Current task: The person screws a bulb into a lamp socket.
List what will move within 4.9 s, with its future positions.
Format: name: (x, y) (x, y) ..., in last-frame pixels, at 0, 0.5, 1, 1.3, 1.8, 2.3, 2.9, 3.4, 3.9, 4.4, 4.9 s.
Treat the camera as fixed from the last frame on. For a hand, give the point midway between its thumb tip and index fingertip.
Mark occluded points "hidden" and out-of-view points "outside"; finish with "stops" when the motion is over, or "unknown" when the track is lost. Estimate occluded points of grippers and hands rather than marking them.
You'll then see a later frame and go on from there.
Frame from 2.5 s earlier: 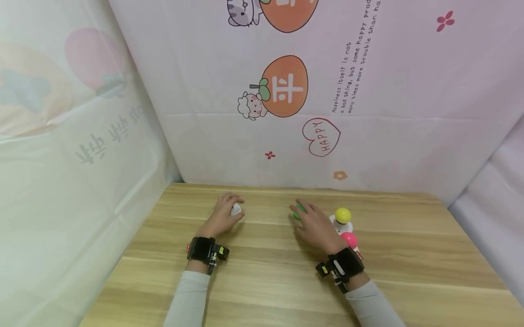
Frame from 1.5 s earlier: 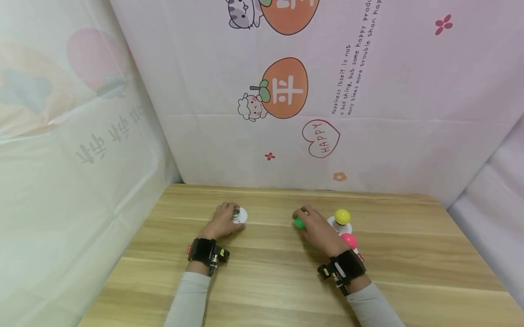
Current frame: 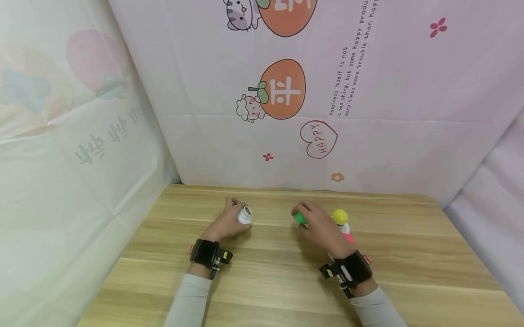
white lamp socket: (245, 215) (254, 217) (259, 218) (262, 220) (264, 221) (267, 222) (269, 223) stops
green light bulb: (300, 218) (299, 215) (298, 214) (297, 214) (294, 217) (290, 218) stops
left hand: (254, 217) (263, 219) (270, 222) (273, 225) (276, 225) (279, 226) (281, 228) stops
right hand: (301, 220) (300, 217) (298, 216) (298, 215) (296, 218) (293, 220) stops

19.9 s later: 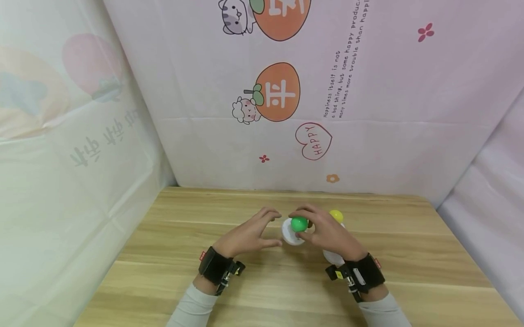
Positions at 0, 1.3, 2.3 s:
white lamp socket: (292, 233) (304, 236) (306, 238)
green light bulb: (300, 223) (308, 226) (310, 228)
right hand: (298, 226) (306, 230) (309, 230)

